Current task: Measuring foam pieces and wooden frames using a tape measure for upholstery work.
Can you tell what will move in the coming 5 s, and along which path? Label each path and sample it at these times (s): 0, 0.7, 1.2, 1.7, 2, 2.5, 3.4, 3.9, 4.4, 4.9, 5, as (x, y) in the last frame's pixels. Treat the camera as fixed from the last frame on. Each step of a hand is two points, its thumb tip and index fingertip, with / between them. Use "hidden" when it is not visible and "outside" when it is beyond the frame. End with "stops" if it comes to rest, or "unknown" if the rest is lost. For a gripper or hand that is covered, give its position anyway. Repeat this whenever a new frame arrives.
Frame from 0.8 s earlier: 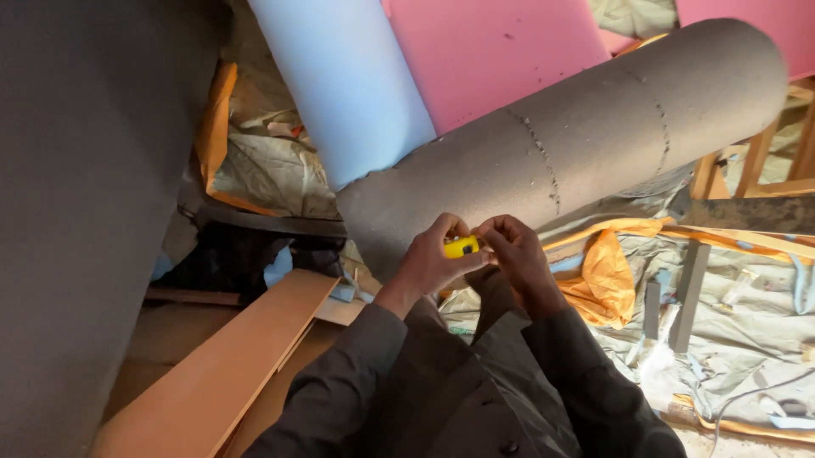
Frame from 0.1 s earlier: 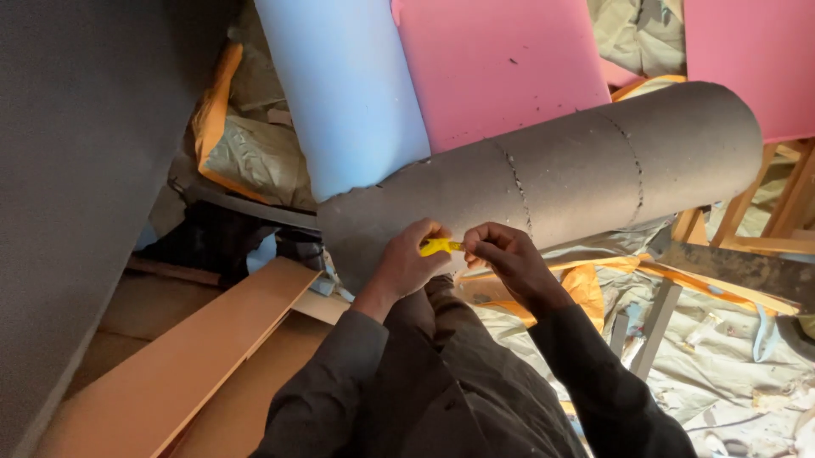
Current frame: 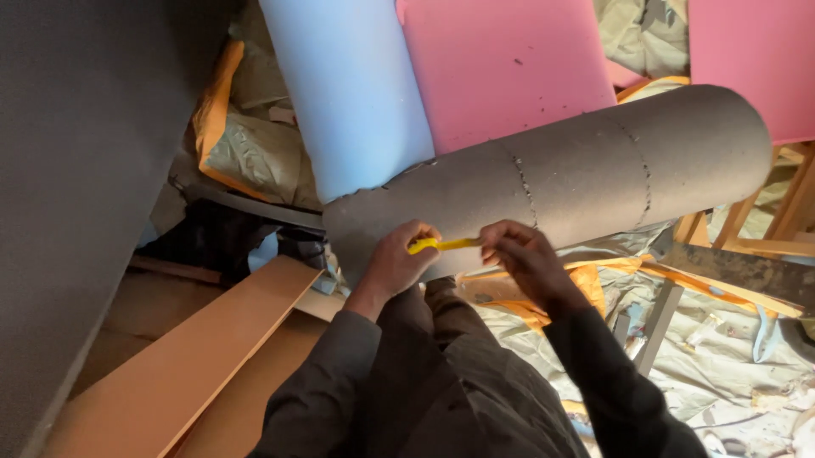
yellow tape measure: (428, 244) (392, 182) (426, 173) (422, 168) (423, 168) (419, 167) (412, 170) (400, 177) stops
left hand: (441, 251)/(436, 238) (381, 185)/(383, 184) (408, 175)/(411, 176) (405, 171)/(408, 171) (405, 170)/(411, 170) (404, 167)/(409, 170) (393, 162)/(398, 161) (385, 175)/(381, 179) stops
right hand: (492, 240)/(489, 241) (527, 168)/(526, 169) (506, 219)/(507, 219) (506, 215)/(506, 216) (507, 211)/(506, 213) (440, 167)/(443, 169) (455, 166)/(460, 167) (454, 166)/(459, 165) stops

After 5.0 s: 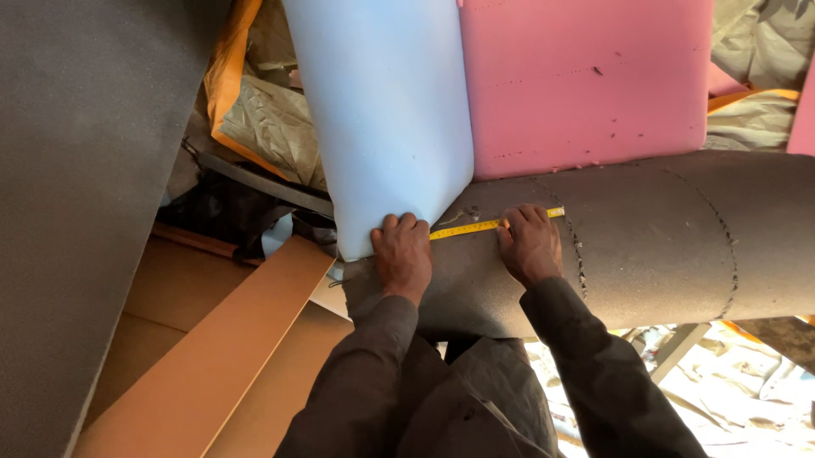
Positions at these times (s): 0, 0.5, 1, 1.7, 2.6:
yellow tape measure: (443, 233) (435, 233) (433, 233) (432, 216) (439, 222)
right hand: (497, 230)/(506, 225) (447, 237)/(445, 232) (442, 240)/(448, 235) (447, 235)/(452, 229) (462, 284)/(458, 287)

